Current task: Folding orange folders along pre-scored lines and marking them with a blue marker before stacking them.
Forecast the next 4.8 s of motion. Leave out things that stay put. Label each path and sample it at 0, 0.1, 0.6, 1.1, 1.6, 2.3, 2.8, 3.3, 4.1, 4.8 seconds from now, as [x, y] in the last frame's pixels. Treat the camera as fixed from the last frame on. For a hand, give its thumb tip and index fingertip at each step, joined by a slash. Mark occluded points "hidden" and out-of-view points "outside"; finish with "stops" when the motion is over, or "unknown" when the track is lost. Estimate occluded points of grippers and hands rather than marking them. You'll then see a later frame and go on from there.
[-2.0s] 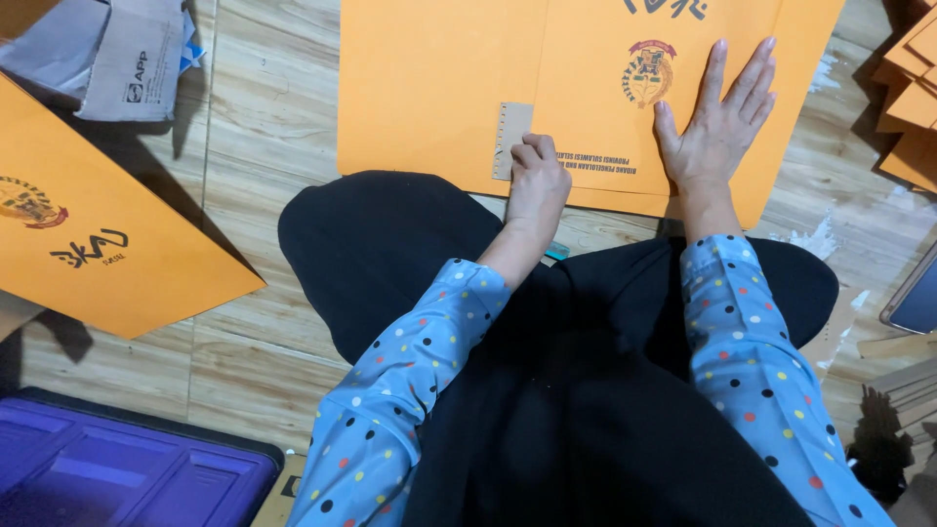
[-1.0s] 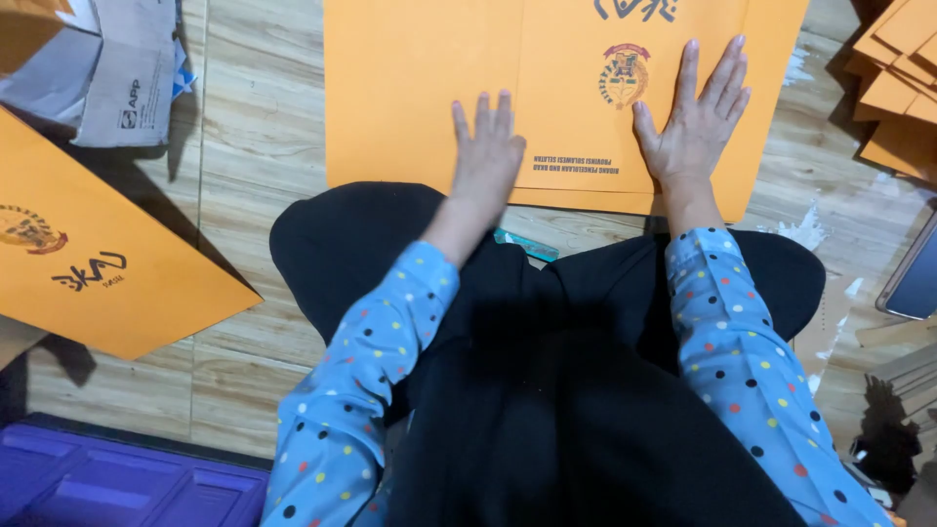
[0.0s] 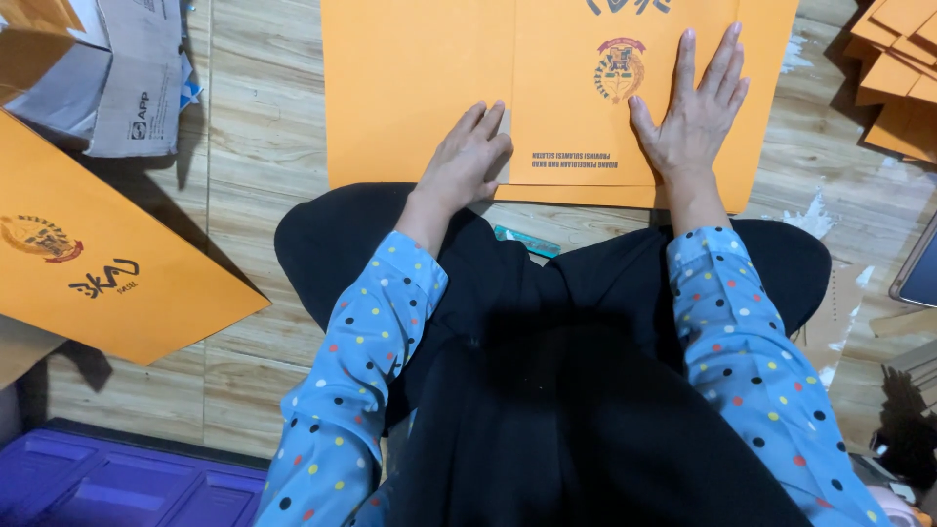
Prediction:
orange printed folder: [615, 88] [615, 87] [615, 87] [620, 78] [621, 67] [618, 70] [618, 50] [618, 54] [623, 75] [620, 84]
left hand: [492, 185]/[501, 152] [491, 185]/[501, 153] [495, 170]/[501, 153] [523, 146]/[532, 131] [579, 156]/[612, 104] [573, 163]/[610, 105] [567, 156]/[607, 104] [571, 160]/[607, 109] [580, 160]/[615, 116] [676, 163]/[699, 141]
right hand: [628, 93]/[690, 32] [628, 93]/[689, 32] [633, 91]/[690, 33] [637, 90]/[693, 31] [645, 104]/[723, 55] [651, 113]/[719, 64] outside outside [668, 233]/[705, 178] [575, 240]/[580, 239]

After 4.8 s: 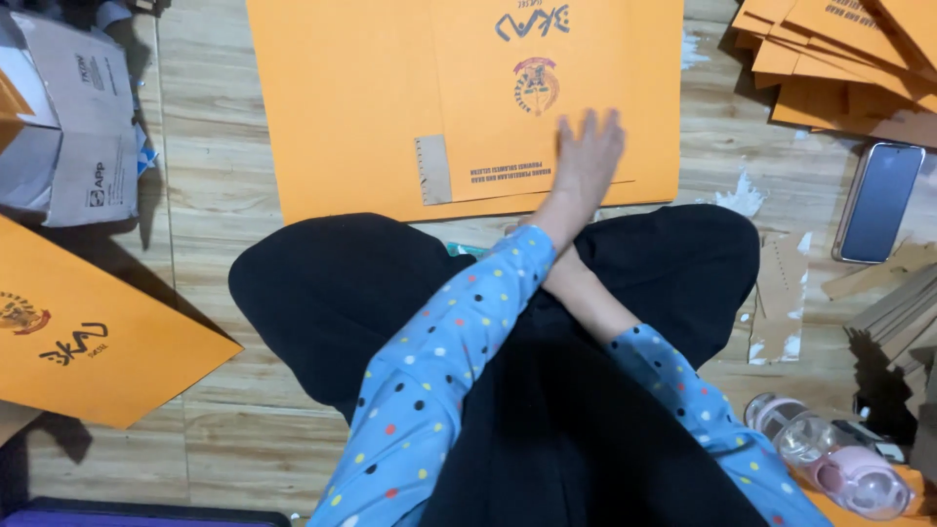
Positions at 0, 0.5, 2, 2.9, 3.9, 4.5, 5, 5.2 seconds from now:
orange printed folder: [534, 91] [495, 79] [434, 26] [428, 43] [422, 59] [433, 42] [542, 59] [543, 61]
small perforated cardboard strip: [433, 168] [433, 168] [433, 168] [433, 168] [433, 168] [433, 168] [296, 154] [299, 153]
teal marker-like cutter: [466, 250] [450, 239] outside outside [413, 226] [442, 276] stops
left hand: [598, 154]/[616, 132] [576, 201]/[587, 170] [403, 147]/[447, 92] [400, 152]/[444, 91] [428, 167]/[428, 89] [440, 149]/[429, 110] [399, 148]/[353, 112] [392, 151]/[353, 116]
right hand: [524, 240]/[529, 238] [482, 249]/[483, 248] outside outside [450, 209]/[454, 204] [448, 166]/[470, 150] [605, 159]/[615, 142] [605, 159]/[613, 142]

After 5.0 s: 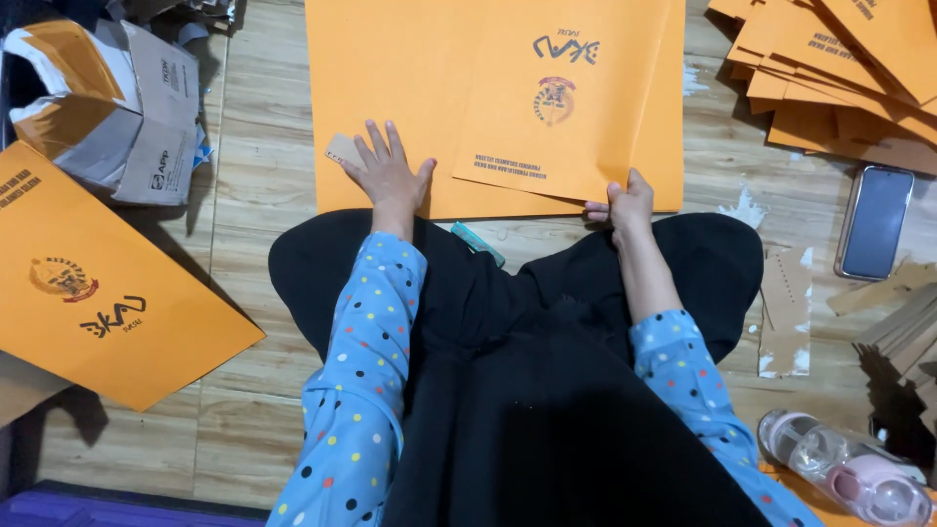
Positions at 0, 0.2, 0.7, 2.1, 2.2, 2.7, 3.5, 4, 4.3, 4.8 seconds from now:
orange printed folder: [559, 91] [561, 92] [784, 50] hidden hidden hidden hidden hidden hidden hidden
orange printed folder: [410, 81] [410, 81] [410, 81] [516, 107] [515, 106] [514, 109] [486, 115] [484, 113] [481, 116] [553, 99]
small perforated cardboard strip: [343, 151] [342, 154] [359, 161] [359, 161] [359, 161] [359, 161] [359, 161] [359, 161] [340, 149] [324, 163]
left hand: [430, 158]/[390, 126] [422, 163]/[390, 131] [499, 222]/[498, 178] [572, 144]/[579, 133] [582, 142]/[583, 132] [586, 145]/[586, 137] [561, 169]/[559, 175] [532, 194]/[528, 162] [411, 169]/[379, 119] [388, 148]/[336, 109]
right hand: [616, 179]/[626, 166] [616, 179]/[624, 165] [812, 95]/[811, 83] [564, 172]/[597, 138] [562, 173]/[598, 135] [570, 175]/[600, 134] [602, 128]/[642, 99] [635, 156]/[630, 114] [646, 143]/[643, 118] [798, 95]/[813, 75]

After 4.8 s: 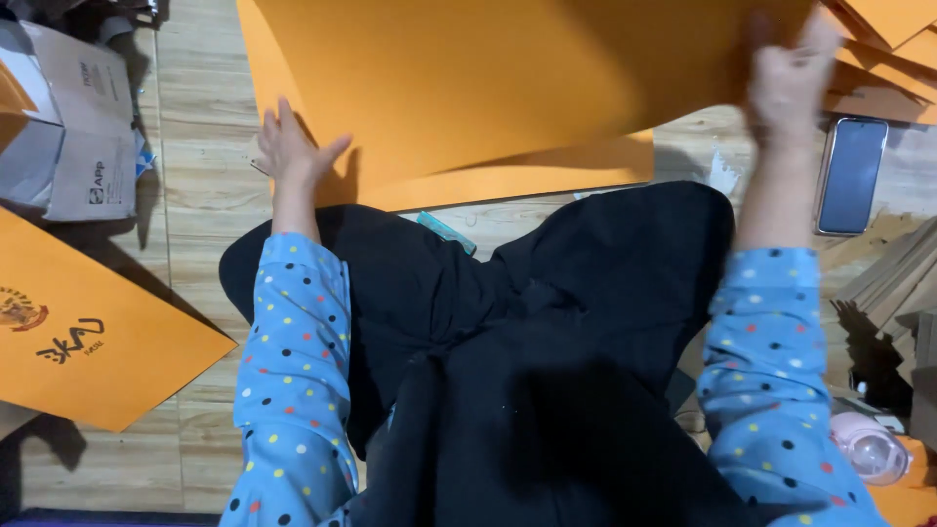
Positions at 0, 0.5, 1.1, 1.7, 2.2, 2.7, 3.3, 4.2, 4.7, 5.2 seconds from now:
orange printed folder: [512, 73] [527, 9] [524, 31] [503, 81] [500, 85] [498, 87] [450, 89] [513, 50] [509, 16] [541, 51]
right hand: [763, 51]/[778, 29] [823, 17]/outside [706, 85]/[726, 78] [613, 95]/[607, 86] [443, 148]/[458, 119] [519, 97]/[569, 33] [636, 30]/[612, 53] outside [715, 65]/[744, 33] [774, 43]/[797, 59]

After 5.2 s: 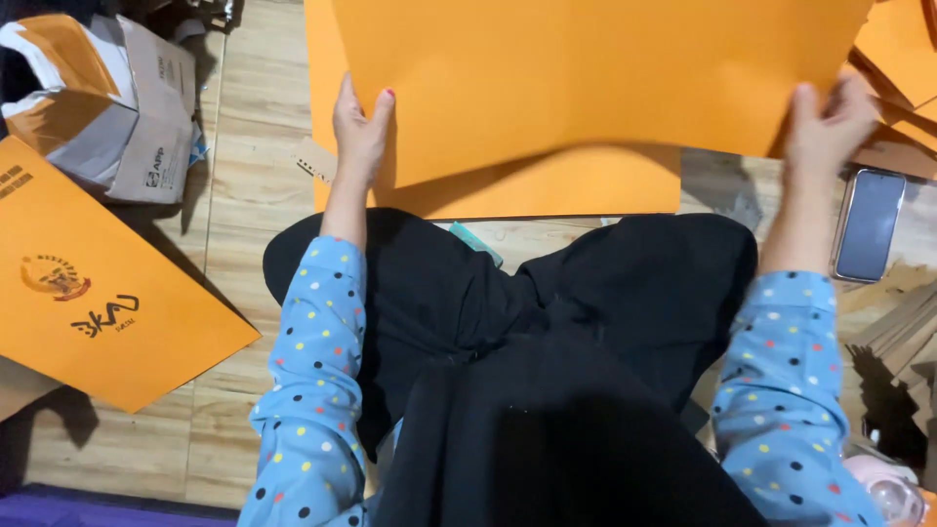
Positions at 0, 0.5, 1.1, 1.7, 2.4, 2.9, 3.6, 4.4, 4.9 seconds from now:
orange printed folder: [586, 73] [537, 98] [525, 96] [533, 103] [535, 104] [540, 100] [517, 106] [527, 107] [526, 110]
left hand: [388, 87]/[367, 64] [440, 128]/[414, 117] [468, 128]/[454, 119] [445, 119]/[434, 125] [437, 121]/[430, 119] [435, 111]/[421, 98] [413, 103]/[414, 78] [356, 137]/[337, 113] [357, 136]/[331, 107]
right hand: [804, 85]/[825, 101] [591, 110]/[594, 92] [479, 140]/[501, 121] [555, 115]/[603, 61] [558, 115]/[604, 61] [602, 100]/[658, 58] [725, 104]/[675, 115] [707, 138]/[710, 131] [708, 130]/[705, 142]

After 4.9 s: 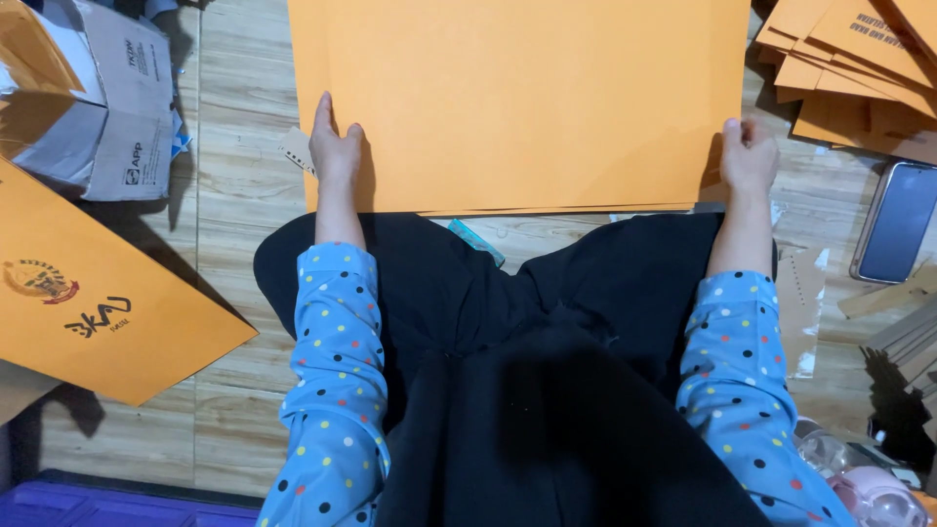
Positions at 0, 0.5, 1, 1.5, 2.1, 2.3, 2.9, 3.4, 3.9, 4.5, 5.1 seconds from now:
orange printed folder: [534, 100] [531, 99] [527, 96] [529, 94] [578, 89] [545, 91] [545, 87] [548, 93] [555, 94] [562, 99] [563, 107]
small perforated cardboard strip: [299, 151] [299, 151] [299, 151] [299, 151] [299, 151] [299, 151] [299, 151] [299, 151] [299, 151] [319, 143] [378, 137]
left hand: [351, 129]/[323, 96] [344, 128]/[300, 95] [340, 138]/[319, 98] [338, 140]/[318, 98] [382, 125]/[361, 96] [423, 132]/[417, 117] [476, 113]/[459, 113] [458, 96]/[441, 101] [417, 127]/[378, 80] [339, 169]/[296, 124] [393, 170]/[352, 99]
right hand: [735, 122]/[731, 134] [735, 114]/[746, 110] [734, 139]/[721, 125] [729, 141]/[730, 116] [813, 90]/[813, 79] [639, 83]/[635, 81] [492, 131]/[500, 113] [568, 103]/[622, 49] [566, 110]/[618, 55] stops

